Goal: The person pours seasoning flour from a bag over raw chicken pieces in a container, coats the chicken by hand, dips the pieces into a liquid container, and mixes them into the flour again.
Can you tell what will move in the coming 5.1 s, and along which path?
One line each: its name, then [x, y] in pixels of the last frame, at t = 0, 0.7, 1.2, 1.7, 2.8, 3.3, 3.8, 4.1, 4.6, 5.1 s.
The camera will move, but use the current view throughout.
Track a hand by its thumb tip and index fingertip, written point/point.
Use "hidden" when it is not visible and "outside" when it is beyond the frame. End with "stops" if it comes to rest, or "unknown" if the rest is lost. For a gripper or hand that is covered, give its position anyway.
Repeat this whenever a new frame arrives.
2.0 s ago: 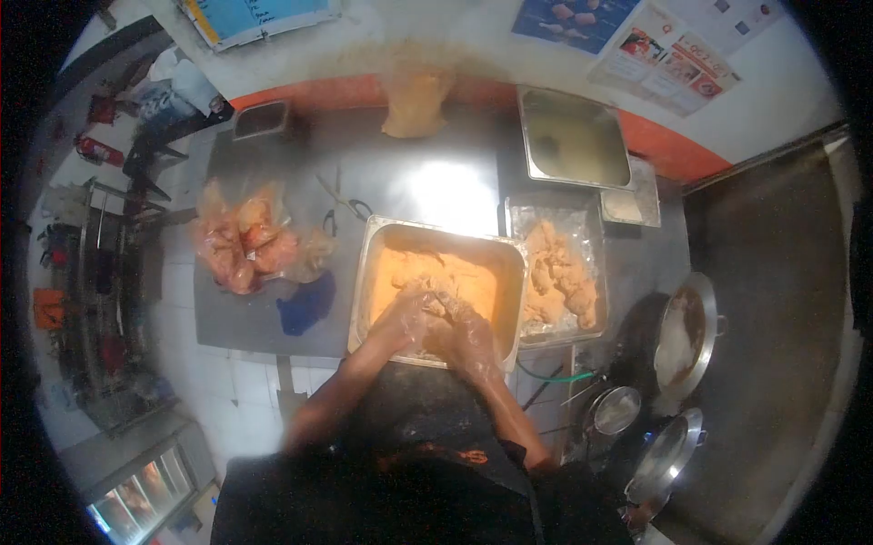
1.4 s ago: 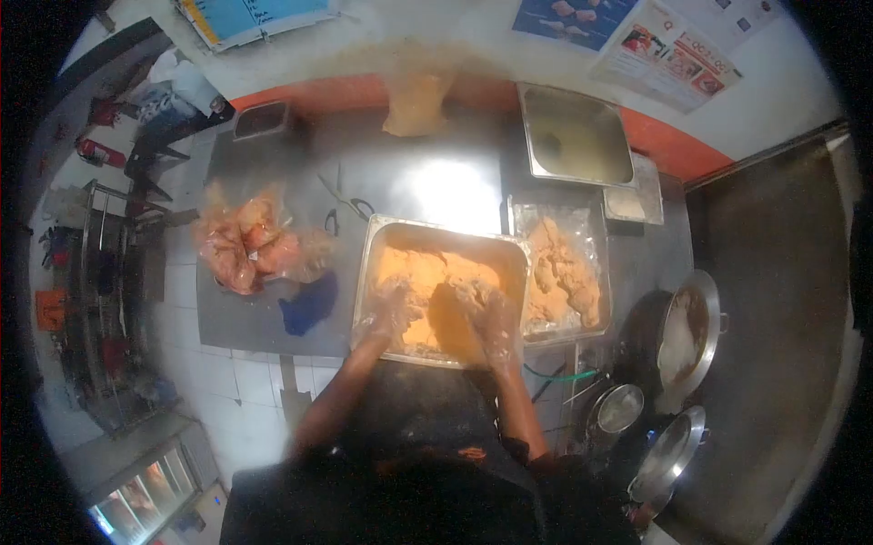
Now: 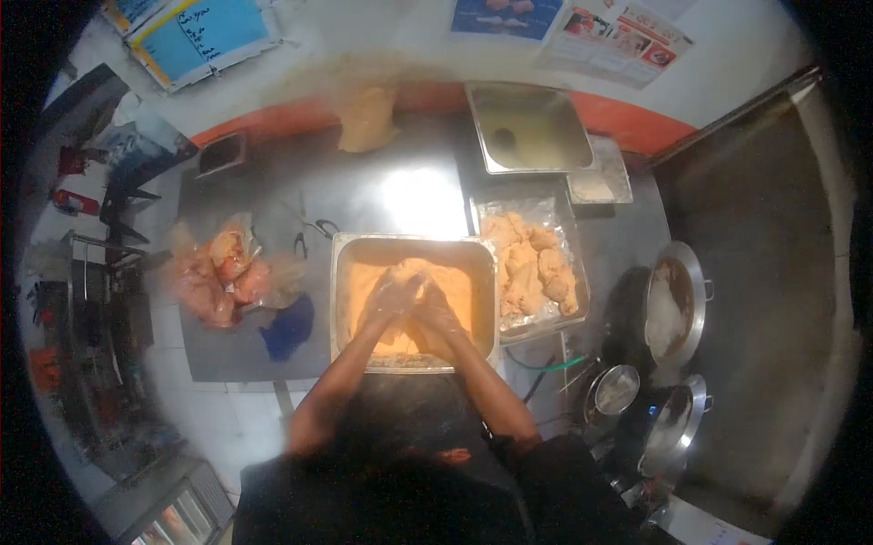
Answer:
flour-coated chicken piece: [413, 279] [407, 330] [406, 318] [429, 306] [405, 303] [423, 311] [523, 279] [509, 281] [461, 306] hidden
left hand: [407, 285]/[394, 265] [415, 320]/[402, 300] [402, 307]/[400, 306] [390, 309]/[384, 294] [388, 296]/[383, 286] [388, 296]/[382, 286] [393, 297]/[385, 281] [407, 325]/[407, 306] [276, 338]/[280, 327] [190, 346]/[184, 331]
right hand: [405, 303]/[423, 283] [426, 325]/[430, 309] [417, 316]/[429, 300] [427, 312]/[429, 299] [423, 294]/[429, 301] [443, 300]/[448, 291] [544, 262]/[548, 248] [519, 254]/[522, 243] [301, 266]/[307, 266] [302, 237]/[311, 233]

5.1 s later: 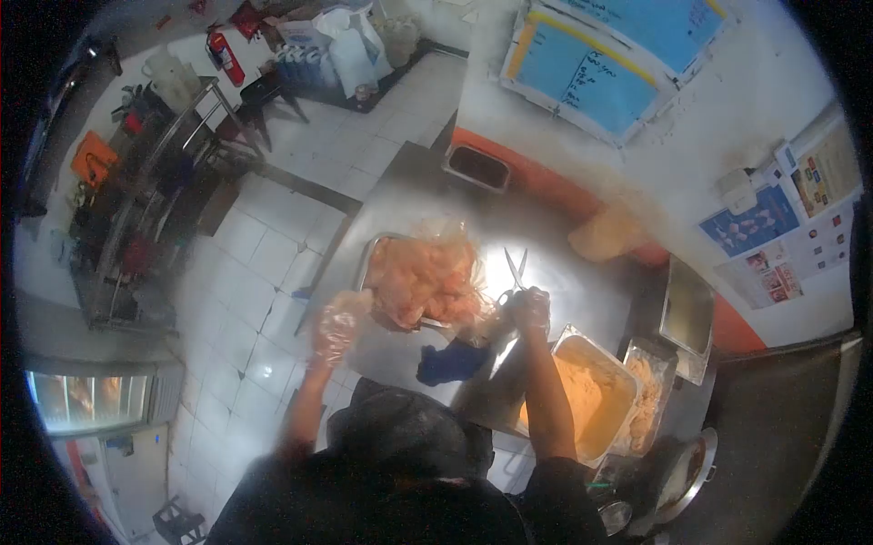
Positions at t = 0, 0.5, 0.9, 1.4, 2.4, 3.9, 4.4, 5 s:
black-handled scissors: [518, 283] [513, 290] [512, 285] [534, 280] [526, 319] [507, 289] [473, 293] [514, 284]
left hand: [344, 316]/[352, 300] [427, 256]/[438, 237] [486, 313]/[486, 302] [489, 320]/[492, 314] [472, 324]/[466, 303] [467, 281]/[483, 271] [420, 268]/[425, 254] [403, 279]/[402, 269]
right hand: [517, 297]/[522, 298] [508, 303]/[512, 305] [508, 295]/[513, 295] [536, 297]/[538, 305] [531, 355]/[555, 347] [522, 307]/[522, 287] [508, 299]/[505, 282] [536, 302]/[538, 275]

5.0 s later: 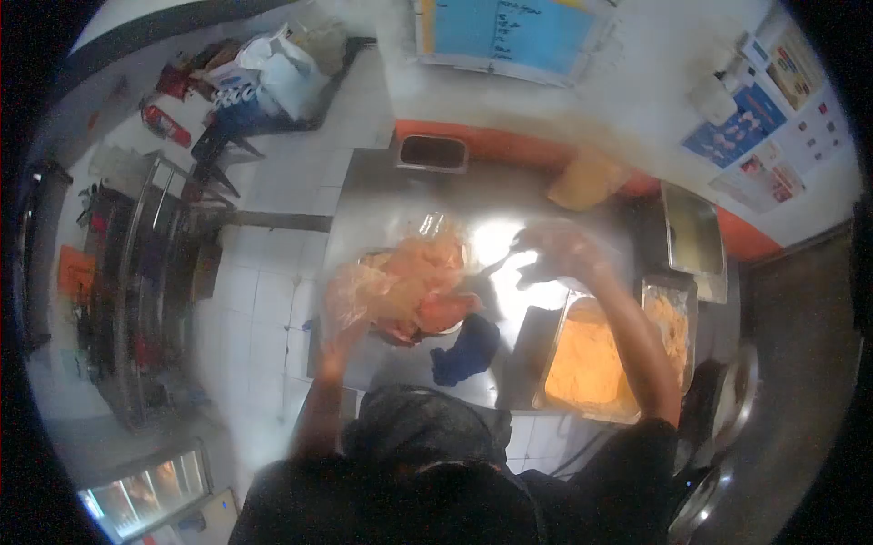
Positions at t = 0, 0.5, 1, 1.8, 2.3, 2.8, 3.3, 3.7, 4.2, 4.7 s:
black-handled scissors: [502, 262] [522, 266] stops
clear plastic bag of raw chicken: [416, 301] [418, 307] [417, 312] [416, 306] [406, 305] [416, 311] [407, 313] [420, 321] [413, 311] [419, 309]
chicken piece: hidden hidden [444, 311] [582, 339] stops
chicken piece: hidden hidden hidden hidden [438, 311] [599, 371] stops
chicken piece: hidden hidden hidden hidden hidden hidden [429, 311] [581, 339] [603, 354] [603, 354]
left hand: [378, 301]/[374, 291] [382, 310]/[377, 300] [397, 320]/[394, 307] [384, 318]/[380, 307] [391, 320]/[386, 305] [402, 318]/[395, 305] [390, 316]/[386, 305] [387, 321]/[381, 305] [398, 315]/[395, 305] [393, 316]/[390, 303]
right hand: [524, 282]/[519, 252] [530, 270]/[529, 268] [433, 320]/[437, 309] [482, 333]/[484, 321] [468, 326]/[466, 318] [452, 325]/[454, 323] [447, 319]/[445, 314] [562, 338]/[566, 337] [445, 324]/[449, 317] [527, 339]/[527, 318]

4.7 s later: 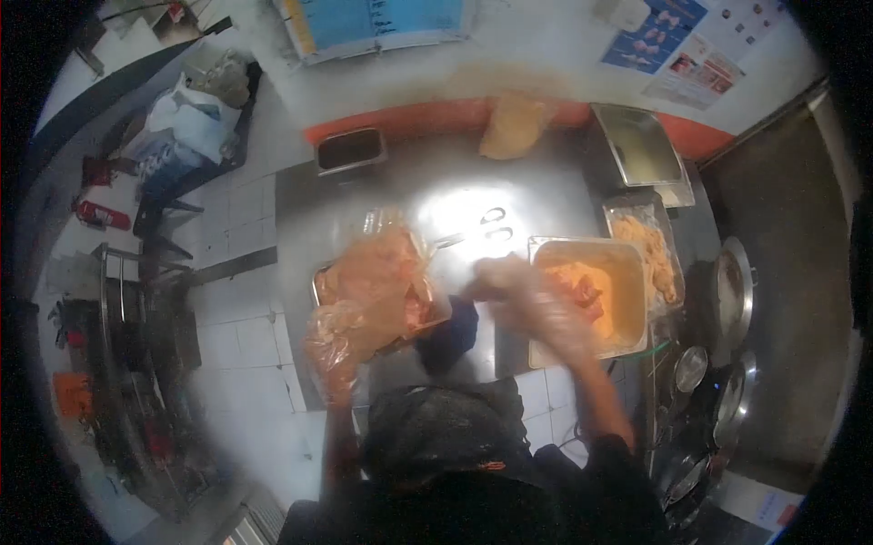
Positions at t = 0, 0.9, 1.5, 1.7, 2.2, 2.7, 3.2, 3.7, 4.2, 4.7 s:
clear plastic bag of raw chicken: [382, 307] [365, 301] [376, 314] [370, 309] [382, 304] [392, 288] stops
chicken piece: hidden hidden [407, 312] [417, 311] [569, 323] [585, 315] [585, 315] hidden hidden hidden
left hand: [349, 325]/[343, 312] [346, 322]/[340, 314] [341, 336]/[339, 325] [337, 334]/[328, 322] [420, 338]/[378, 319] [597, 267]/[584, 268] [554, 282]/[544, 273] [555, 280]/[546, 276] [551, 292]/[538, 292] [544, 309]/[539, 313]
right hand: [490, 304]/[483, 282] [392, 318]/[394, 315] [388, 331]/[388, 323] [422, 322]/[421, 311] [607, 293]/[607, 287] [593, 271]/[590, 273] [582, 270]/[576, 276] [547, 298]/[537, 294] [586, 288]/[579, 282] [602, 276]/[589, 291]

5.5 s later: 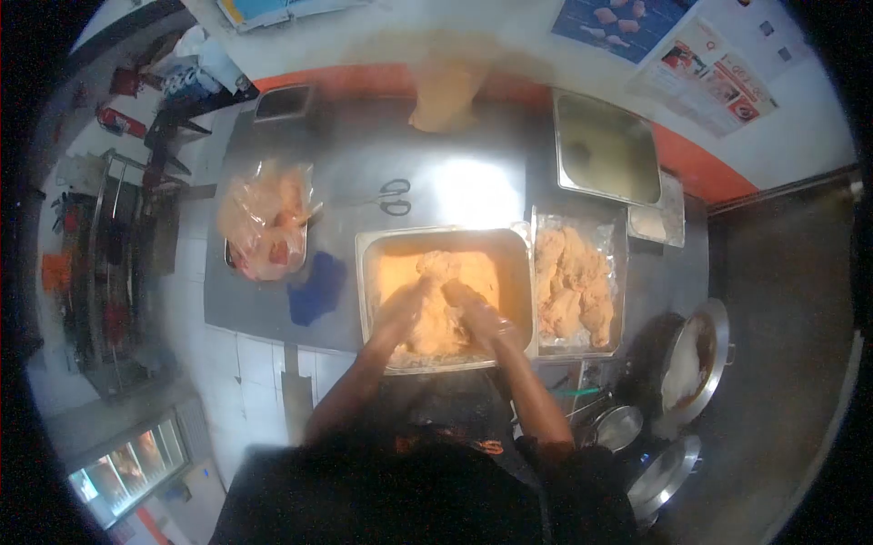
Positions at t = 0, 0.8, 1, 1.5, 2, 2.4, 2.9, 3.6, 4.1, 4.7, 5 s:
flour-coated chicken piece: hidden hidden hidden hidden hidden hidden hidden hidden hidden [477, 296] [443, 312]
left hand: [427, 282]/[430, 293] [416, 277]/[420, 273] [423, 264]/[414, 265] [435, 294]/[431, 302] [419, 277]/[412, 279] [435, 278]/[437, 290] [437, 305]/[435, 297] [430, 298]/[430, 307] [435, 287]/[435, 289] [422, 317]/[419, 299] [423, 303]/[424, 302]
right hand: [450, 303]/[456, 299] [453, 289]/[458, 295] [467, 261]/[472, 268] [454, 295]/[468, 288] [463, 300]/[454, 287] [470, 280]/[474, 271] [460, 306]/[477, 299] [447, 318]/[457, 313] [460, 287]/[493, 277] [482, 287]/[487, 284] [446, 326]/[452, 312]

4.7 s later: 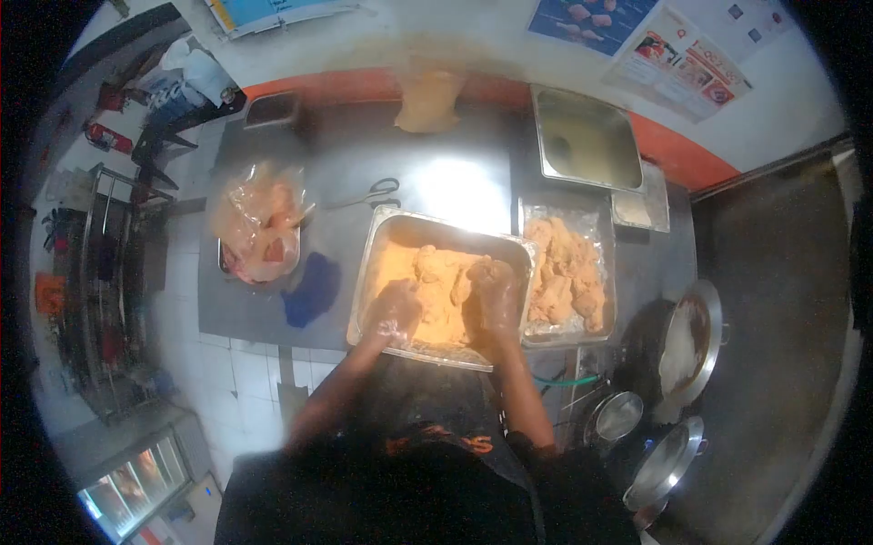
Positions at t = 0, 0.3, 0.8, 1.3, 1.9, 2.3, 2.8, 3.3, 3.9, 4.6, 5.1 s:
flour-coated chicken piece: [471, 286] [437, 304] [451, 288] [591, 291] [585, 287] [585, 287] [585, 287] [585, 287] [585, 287] hidden hidden
flour-coated chicken piece: hidden hidden hidden hidden [447, 262] [443, 311] [472, 289] [468, 293] [458, 278] [465, 254] [484, 253]
left hand: [418, 309]/[414, 292] [418, 296]/[419, 295] [404, 272]/[405, 268] [410, 275]/[403, 269] [432, 244]/[432, 252] [435, 288]/[430, 289] [421, 292]/[419, 276] [423, 295]/[419, 272] [434, 253]/[439, 250] [444, 242]/[447, 237] [462, 245]/[456, 223]
right hand: [475, 274]/[480, 272] [443, 313]/[447, 299] [449, 295]/[458, 291] [597, 291]/[595, 288] [440, 265]/[460, 263] [440, 310]/[461, 287] [471, 301]/[478, 280] [460, 301]/[461, 285] [472, 289]/[474, 278] [491, 265]/[490, 251] [521, 263]/[512, 257]

